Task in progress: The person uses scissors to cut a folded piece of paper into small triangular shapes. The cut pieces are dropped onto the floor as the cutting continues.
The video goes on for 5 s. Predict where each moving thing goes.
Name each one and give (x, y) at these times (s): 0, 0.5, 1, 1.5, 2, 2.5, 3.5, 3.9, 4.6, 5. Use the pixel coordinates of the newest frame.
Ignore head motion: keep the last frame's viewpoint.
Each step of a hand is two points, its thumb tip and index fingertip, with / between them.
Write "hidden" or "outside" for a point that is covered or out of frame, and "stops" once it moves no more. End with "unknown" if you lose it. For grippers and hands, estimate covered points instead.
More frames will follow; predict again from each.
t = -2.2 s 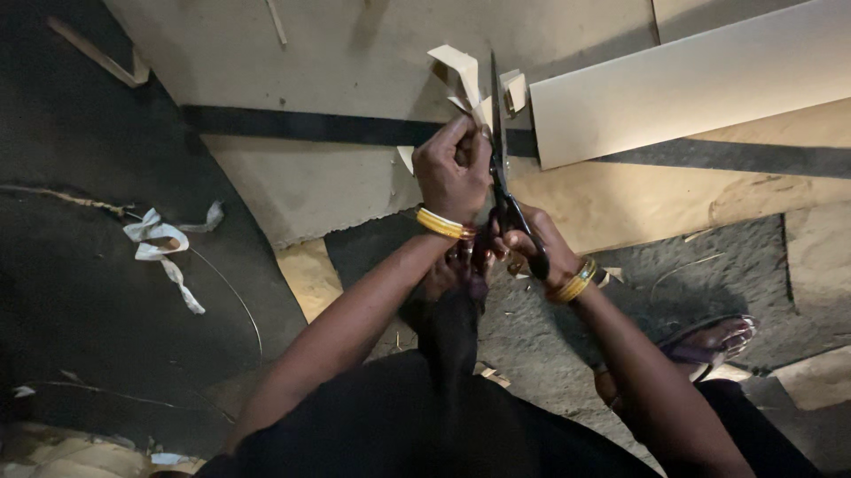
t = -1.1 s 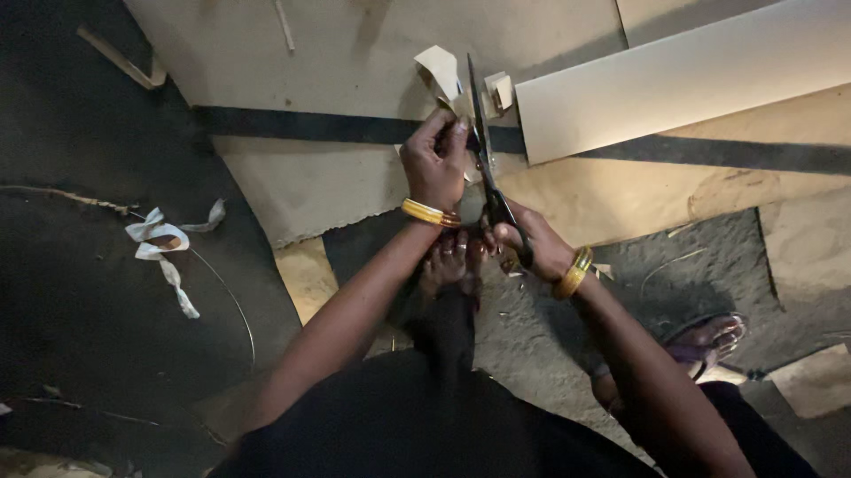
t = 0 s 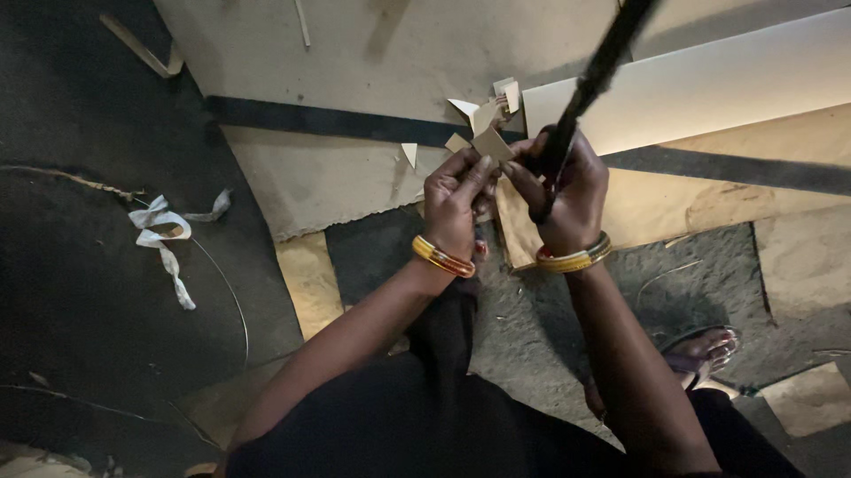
large black-handled scissors: (592, 85) (616, 99) (643, 106) (595, 70) (575, 87) (620, 112) (545, 209) (530, 191) (524, 169) (521, 172)
long folded cream paper sheet: (691, 88) (691, 88) (691, 88) (691, 88) (691, 88) (691, 88) (660, 69) (663, 72) (662, 74) (658, 66)
narrow folded paper strip: (491, 138) (501, 141) (498, 139) (522, 139) hidden hidden hidden hidden hidden hidden
left hand: (487, 159)/(496, 165) (491, 161)/(500, 164) (489, 157)/(497, 145) (485, 166)/(501, 155) outside (502, 111)/(510, 95) (502, 54)/(491, 40) (508, 76)/(495, 67) (511, 83)/(492, 61) (503, 89)/(488, 60)
right hand: (508, 168)/(534, 147) (517, 163)/(552, 149) (511, 167)/(551, 159) (507, 184)/(526, 155) (514, 174)/(536, 173) (572, 182)/(576, 193) (545, 280)/(542, 264) (532, 256)/(525, 256) (523, 235)/(514, 232) (504, 229)/(514, 233)

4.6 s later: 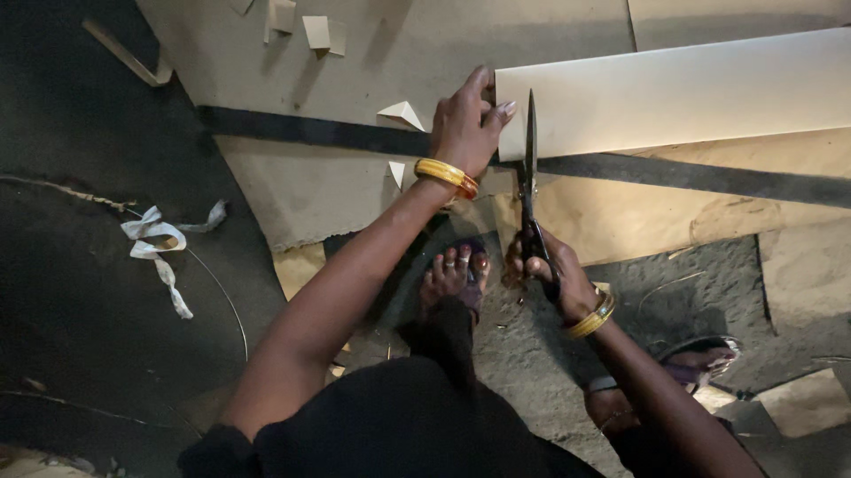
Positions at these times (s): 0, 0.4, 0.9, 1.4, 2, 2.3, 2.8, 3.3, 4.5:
large black-handled scissors: (528, 190) (525, 189) (525, 187) (527, 186) (529, 185) (520, 173) (522, 169) (518, 167) (515, 167)
long folded cream paper sheet: (673, 97) (671, 90) (678, 106) (683, 115) (682, 127) (679, 123) (681, 130) (690, 128) (690, 128)
narrow folded paper strip: hidden hidden hidden hidden hidden hidden hidden (488, 134) (494, 156)
left hand: (516, 102)/(496, 79) (506, 105)/(492, 75) (507, 121)/(493, 89) (517, 131)/(496, 112) (513, 157)/(494, 122) (507, 147)/(487, 129) (509, 155)/(486, 137) (484, 112)/(477, 121) (499, 122)/(489, 125)
right hand: (527, 259)/(516, 252) (507, 247)/(517, 251) (505, 245)/(516, 247) (510, 243)/(515, 240) (511, 243)/(514, 235) (502, 230)/(507, 233) (500, 231)/(506, 227) (509, 233)/(514, 234) (500, 230)/(516, 232)

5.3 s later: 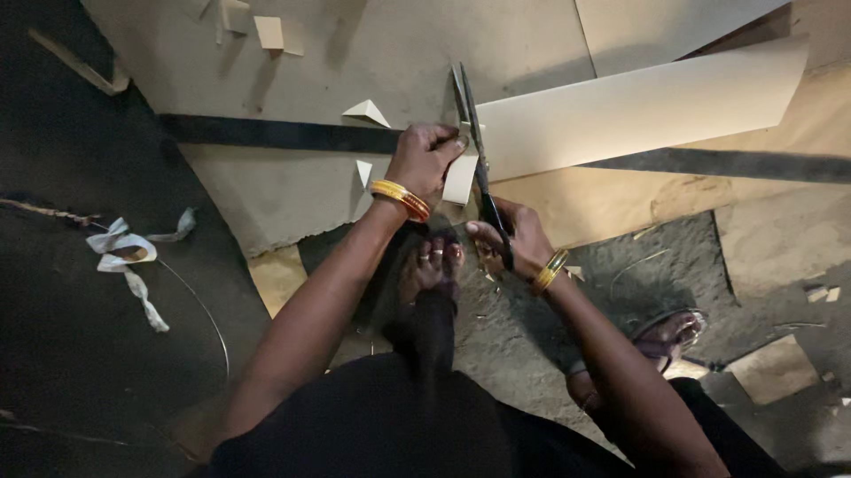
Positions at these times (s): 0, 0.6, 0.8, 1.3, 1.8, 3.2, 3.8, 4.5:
large black-handled scissors: (479, 162) (480, 170) (478, 166) (526, 124) (532, 109) (516, 97) (457, 166) (457, 157)
narrow folded paper strip: (461, 173) (462, 184) (461, 186) (465, 191) (470, 190) (450, 178) (407, 101) (427, 114)
left hand: (466, 143)/(466, 149) (467, 155)/(470, 159) (467, 156)/(474, 160) (461, 176)/(454, 180) (452, 185)/(464, 176) (434, 165)/(423, 165) (400, 107)/(392, 94) (426, 115)/(422, 105)
right hand: (470, 225)/(484, 225) (471, 234)/(486, 236) (471, 231)/(484, 241) (484, 205)/(498, 195) (486, 194)/(506, 188) (471, 184)/(495, 175) (471, 230)/(476, 232) (469, 223)/(472, 223)

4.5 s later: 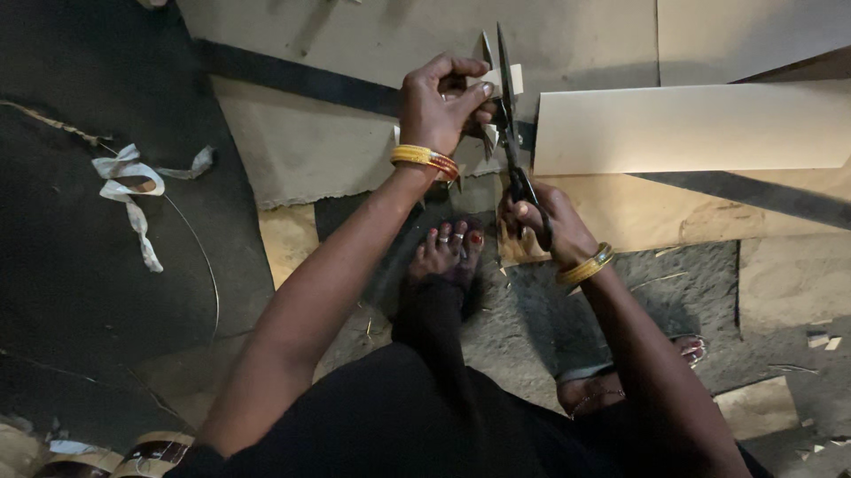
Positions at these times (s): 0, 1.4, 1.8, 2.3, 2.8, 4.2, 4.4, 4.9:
large black-handled scissors: (511, 135) (494, 127) (582, 100) (610, 78) (601, 82) (592, 86) stops
narrow folded paper strip: (489, 84) (474, 102) (479, 135) (506, 160) (508, 170) (504, 194) (505, 194) (510, 183)
left hand: (487, 85)/(485, 74) (467, 94)/(468, 83) (462, 113)/(475, 101) (493, 138)/(501, 108) (496, 150)/(503, 110) (493, 178)/(505, 94) (493, 175)/(504, 94) (501, 164)/(496, 98)
right hand: (513, 206)/(509, 209) (479, 214)/(488, 201) (516, 177)/(538, 161) (516, 173)/(550, 141) (517, 181)/(547, 152) (517, 207)/(544, 177) (519, 207)/(541, 171) (520, 199)/(546, 170)

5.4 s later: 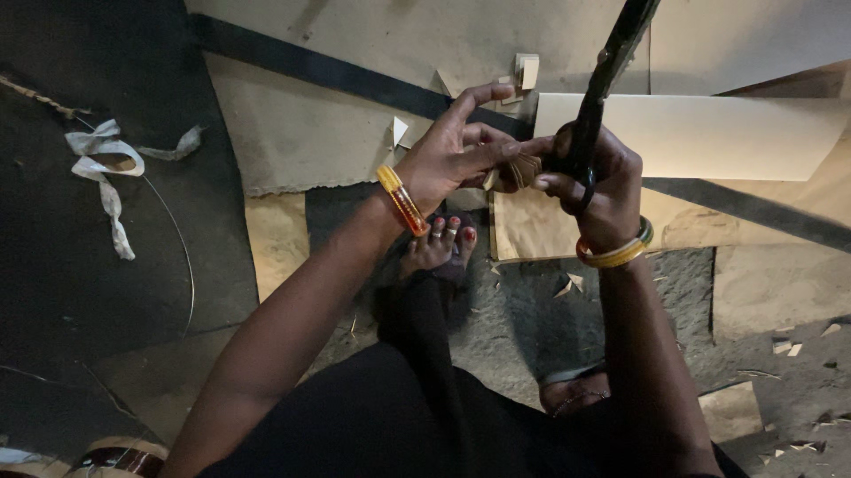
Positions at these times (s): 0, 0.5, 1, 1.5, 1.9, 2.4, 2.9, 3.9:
large black-handled scissors: (609, 66) (603, 71) (594, 74) (599, 78) (647, 65) (628, 67) (711, 138) (509, 222)
narrow folded paper strip: (520, 170) (521, 177) (522, 181) (517, 177) (513, 184) (506, 185) (484, 152) (500, 137)
left hand: (513, 147)/(508, 88) (522, 167)/(518, 74) (522, 177)/(522, 70) (530, 213)/(530, 73) (537, 240)/(536, 87) (523, 231)/(509, 67) (504, 200)/(476, 46) (520, 204)/(491, 30)
right hand: (534, 176)/(557, 148) (528, 191)/(547, 153) (528, 197)/(550, 156) (528, 178)/(544, 155) (552, 155)/(573, 144) (546, 168)/(560, 146) (565, 176)/(585, 163) (521, 182)/(538, 127)

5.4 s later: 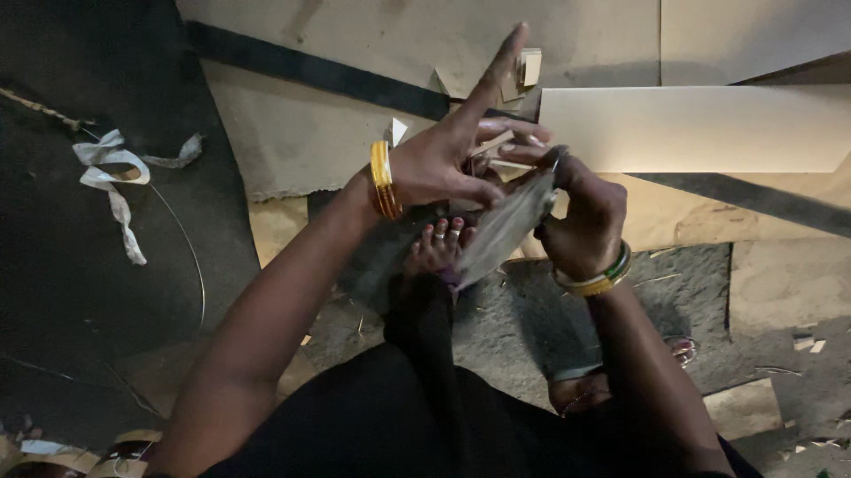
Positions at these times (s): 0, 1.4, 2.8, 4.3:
large black-handled scissors: (516, 215) (610, 74) (526, 120) (521, 114)
narrow folded paper strip: (495, 157) (473, 81) (514, 23) (501, 23)
left hand: (511, 215)/(504, 36) (498, 133)/(493, 110) (514, 40)/(505, 50) (514, 64)/(508, 67)
right hand: (513, 193)/(522, 155) (522, 147)/(532, 150) (521, 196)/(517, 190) (527, 189)/(490, 195)

